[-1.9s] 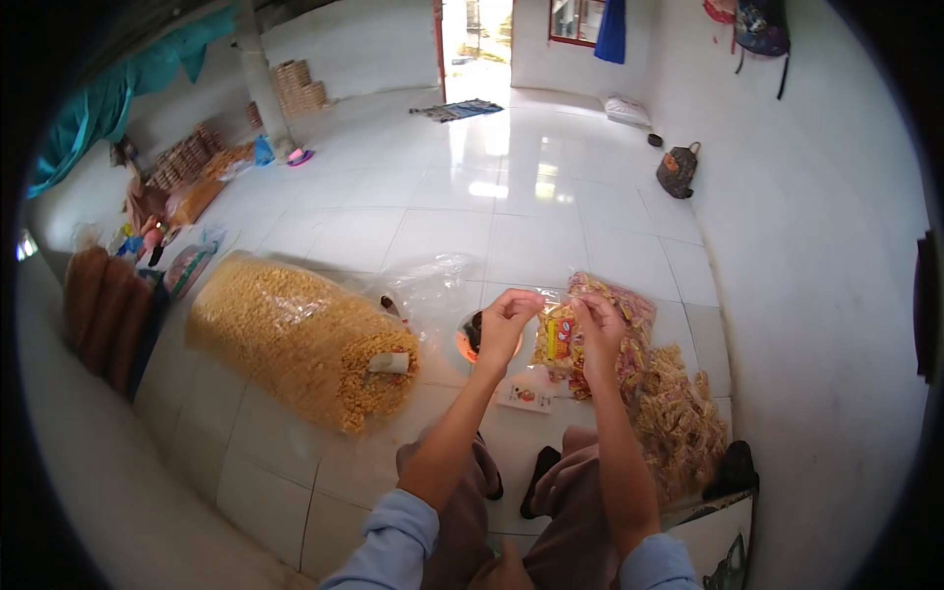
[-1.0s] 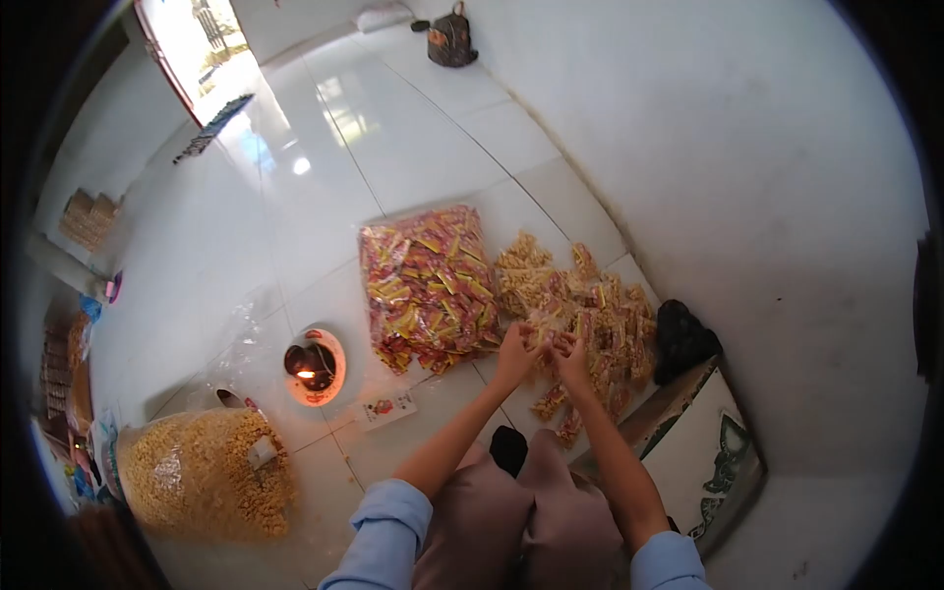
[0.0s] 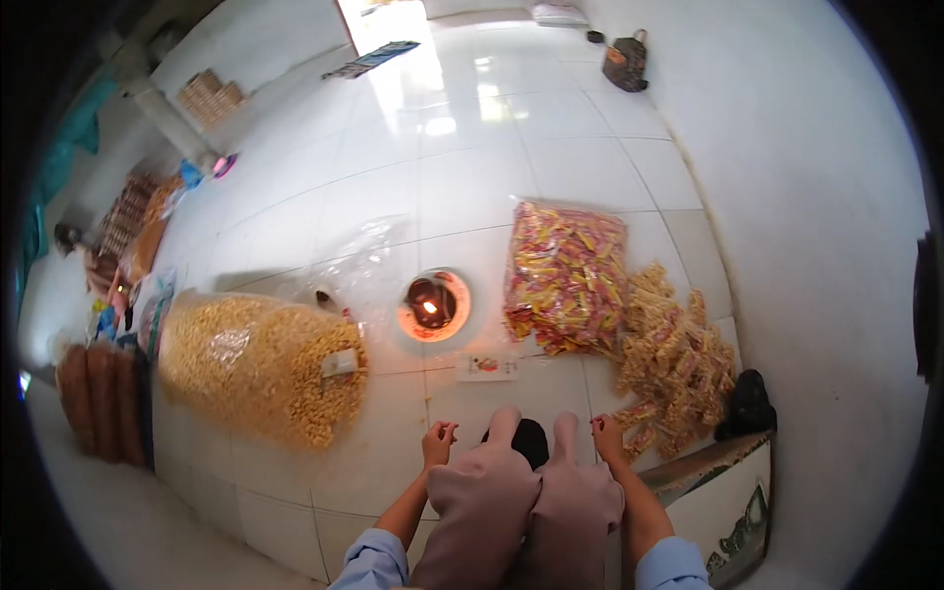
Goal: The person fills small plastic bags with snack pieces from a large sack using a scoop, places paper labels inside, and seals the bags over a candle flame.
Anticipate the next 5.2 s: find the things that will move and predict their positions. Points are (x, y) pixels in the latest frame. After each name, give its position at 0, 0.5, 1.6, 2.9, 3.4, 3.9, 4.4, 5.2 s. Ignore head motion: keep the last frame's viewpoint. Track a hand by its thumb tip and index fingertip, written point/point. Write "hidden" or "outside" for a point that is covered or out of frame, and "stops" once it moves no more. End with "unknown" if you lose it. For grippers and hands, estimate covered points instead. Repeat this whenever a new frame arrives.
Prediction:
small clear plastic snack bag: hidden hidden (458, 359) (358, 308) (342, 333) (350, 335) (358, 328) (362, 349)
left hand: (453, 424)/(455, 426) (417, 386)/(419, 382) (451, 358)/(446, 361) (333, 319)/(316, 295) (341, 342)/(310, 314) (344, 341)/(332, 347) (347, 345)/(344, 337) (356, 358)/(351, 347)
right hand: (593, 421)/(591, 421) (473, 374)/(473, 366) (468, 372)/(461, 354) (384, 282)/(381, 279) (359, 316)/(355, 310) (376, 317)/(369, 305) (378, 316)/(375, 307) (373, 346)/(361, 337)

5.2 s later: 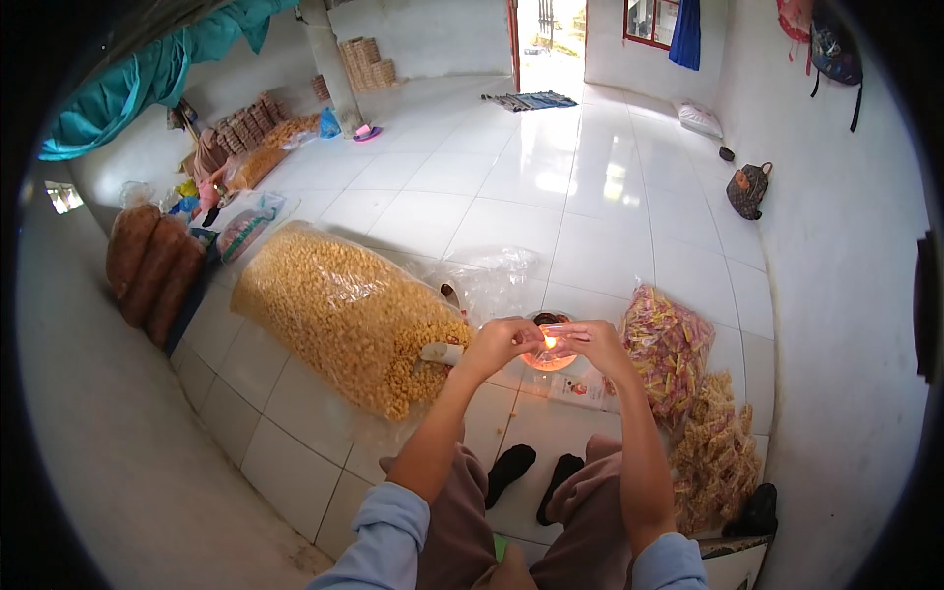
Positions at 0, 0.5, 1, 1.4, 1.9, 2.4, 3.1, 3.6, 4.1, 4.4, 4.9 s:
small clear plastic snack bag: (549, 341) (531, 330) (513, 343) (470, 345) (429, 345) (410, 371) (406, 376) (404, 379) (406, 353) (409, 342) (413, 343)
white plastic scoop: (441, 353) (441, 353) (441, 353) (441, 353) (441, 353) (440, 354) (445, 335) (437, 350) (424, 325) (425, 311) (410, 319)
left hand: (540, 345)/(538, 335) (499, 326)/(498, 331) (476, 336)/(468, 302) (465, 362)/(464, 334) (434, 355)/(425, 338) (424, 372)/(413, 366) (418, 370)/(407, 370) (415, 375)/(403, 375) (416, 354)/(403, 346) (420, 346)/(403, 332) (421, 349)/(404, 332)
right hand: (562, 341)/(551, 331) (568, 330)/(559, 317) (553, 341)/(546, 331) (469, 344)/(466, 337) (436, 349)/(431, 343) (447, 361)/(445, 344) (453, 334)/(440, 319) (442, 355)/(430, 335) (437, 331)/(424, 306) (440, 308)/(418, 290) (424, 309)/(405, 304)

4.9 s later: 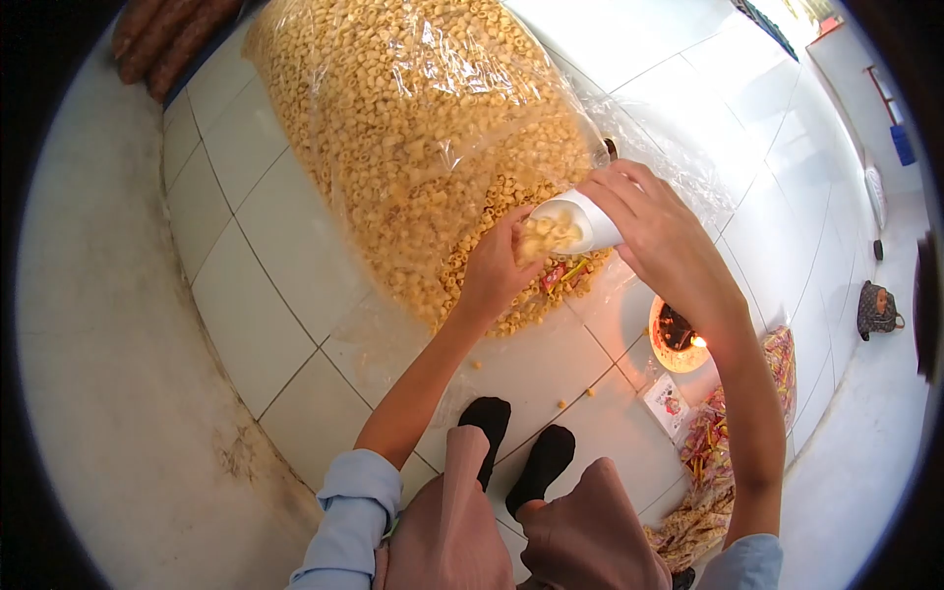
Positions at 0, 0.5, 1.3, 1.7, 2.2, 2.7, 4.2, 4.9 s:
small clear plastic snack bag: (534, 242) (487, 233) (511, 249) (530, 243) (533, 244) (536, 253) (499, 257) (475, 255)
white plastic scoop: (577, 223) (584, 198) (566, 258) (566, 258) (566, 258) (566, 258) (542, 245) (530, 257)
left hand: (543, 261)/(528, 212) (521, 239)/(499, 210) (537, 267)/(515, 229) (536, 268)/(529, 231) (537, 270)/(525, 239) (542, 266)/(539, 249) (529, 275)/(511, 248) (500, 265)/(479, 246)
right hand: (627, 232)/(596, 193) (621, 218)/(608, 175) (532, 259)/(533, 251) (555, 233)/(558, 226) (559, 224)/(565, 216) (548, 231)/(545, 224) (561, 249)/(572, 219) (551, 278)/(547, 242)

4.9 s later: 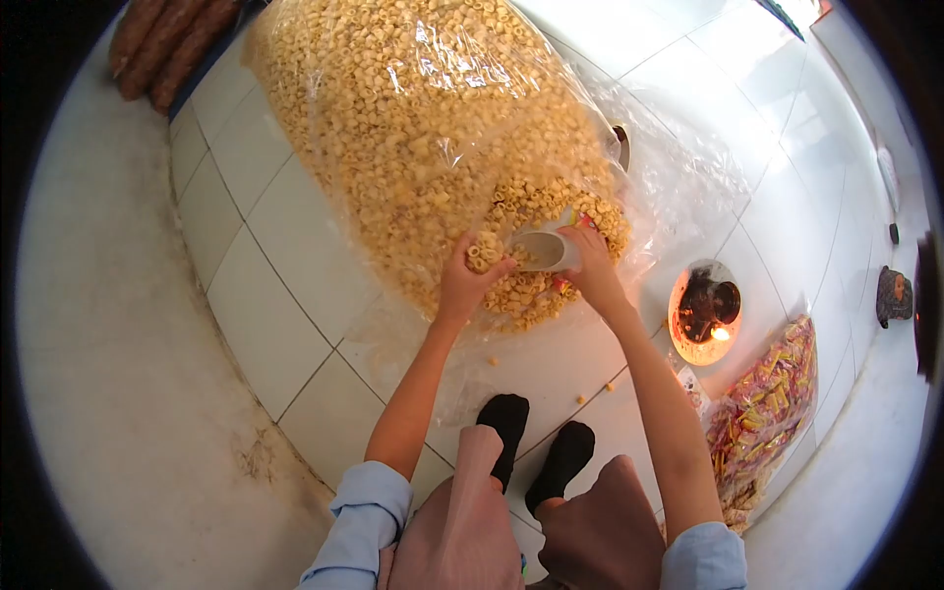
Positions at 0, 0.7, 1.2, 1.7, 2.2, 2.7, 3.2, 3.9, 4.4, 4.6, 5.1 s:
small clear plastic snack bag: (485, 251) (509, 241) (521, 243) (803, 478) (832, 541) (735, 435) (724, 433) (833, 537) (817, 554) (816, 543) (812, 538)
white plastic scoop: (543, 251) (586, 190) (563, 238) stops
left hand: (512, 261)/(490, 241) (537, 258)/(512, 230) (546, 265)/(532, 231) (785, 476)/(807, 435) (810, 556)/(849, 515) (730, 452)/(741, 422) (721, 450)/(733, 420) (816, 552)/(854, 520) (804, 562)/(840, 541) (806, 551)/(843, 527) (796, 547)/(835, 524)
right hand: (565, 272)/(559, 234) (618, 218)/(620, 162) (562, 253)/(569, 207) (873, 480)/(877, 457) (852, 539)/(856, 534) (741, 445)/(744, 439) (730, 438)/(736, 434) unknown

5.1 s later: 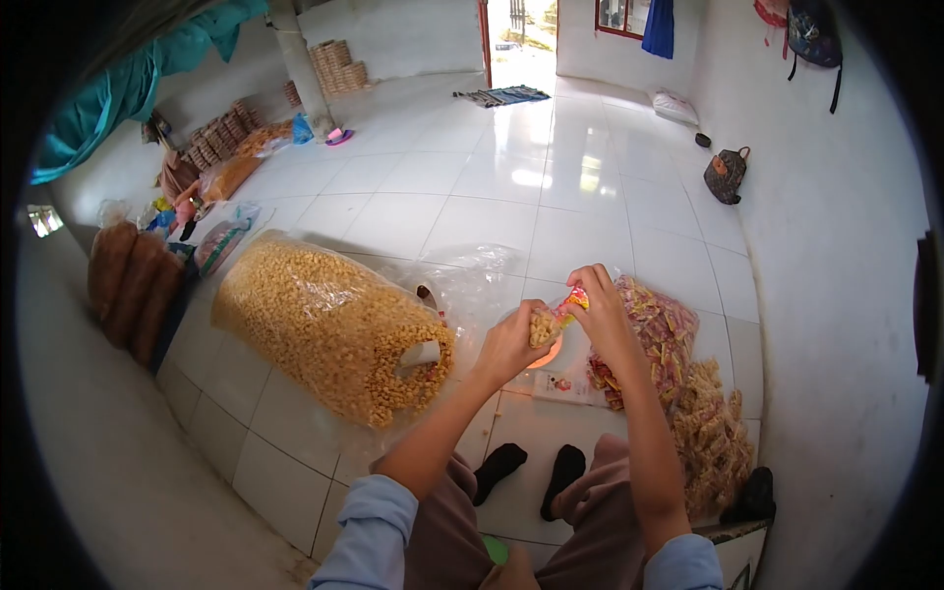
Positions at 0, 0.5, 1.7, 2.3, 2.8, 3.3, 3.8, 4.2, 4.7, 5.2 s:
red and yellow label: (572, 302) (569, 295) (558, 310) (571, 300) (566, 315) (569, 310) (562, 302) (553, 297) stops
left hand: (553, 341)/(538, 307) (559, 334)/(542, 295) (565, 345)/(548, 285) (567, 348)/(557, 286) (566, 349)/(558, 288) (564, 343)/(558, 288) (567, 320)/(559, 284) (540, 283)/(542, 286) (540, 283)/(534, 285) (544, 291)/(547, 294)
right hand: (572, 300)/(575, 287) (576, 290)/(580, 281) (570, 306)/(571, 301) (589, 294)/(590, 290) (573, 308)/(572, 303) (578, 299)/(572, 292) (569, 292)/(571, 288) (547, 308)/(558, 285) (540, 326)/(546, 300) (552, 304)/(561, 290)

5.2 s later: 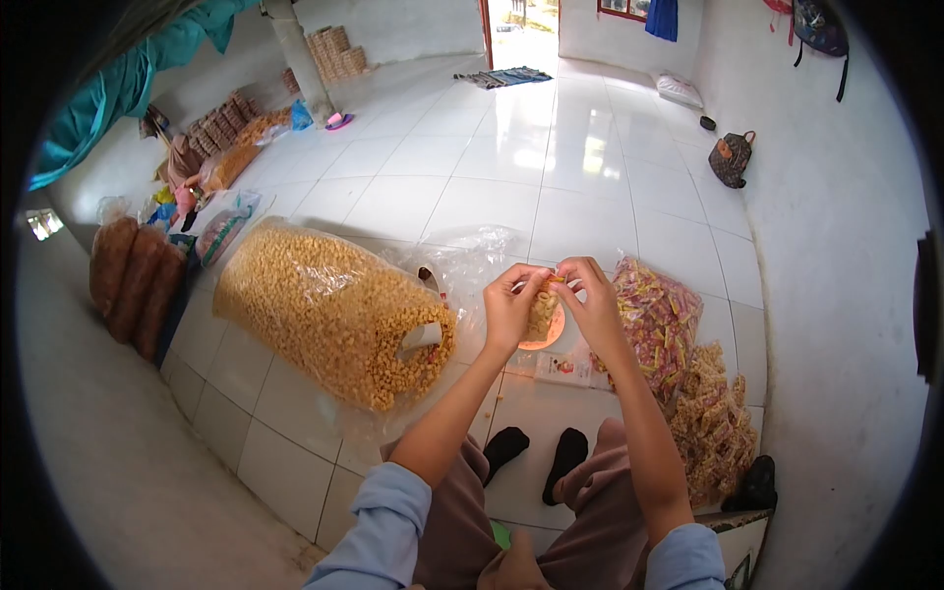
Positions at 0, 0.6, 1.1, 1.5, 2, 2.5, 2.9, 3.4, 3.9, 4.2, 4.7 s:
small clear plastic snack bag: (541, 308) (552, 300) (545, 305) (543, 311) (549, 324) (553, 323) (542, 327) (566, 318) (573, 314) (572, 310) (565, 318)
red and yellow label: (553, 282) (558, 281) (550, 284) (547, 298) (543, 313) (546, 313) (548, 303) hidden hidden hidden hidden
left hand: (545, 272)/(547, 275) (570, 311)/(571, 283) (561, 325)/(556, 285) (552, 329)/(550, 295) (554, 338)/(557, 304) (564, 343)/(560, 311) (560, 326)/(562, 313) (578, 342)/(579, 314) (579, 324)/(580, 309) (577, 315)/(576, 286) (579, 319)/(573, 292)
right hand: (552, 286)/(562, 271) (579, 278)/(584, 269) (570, 284)/(572, 273) (570, 294)/(570, 285) (557, 313)/(558, 305) (563, 304)/(563, 303) (566, 299)/(565, 294) (571, 285)/(577, 281) (579, 280)/(585, 277) (580, 278)/(584, 275) (570, 288)/(575, 282)

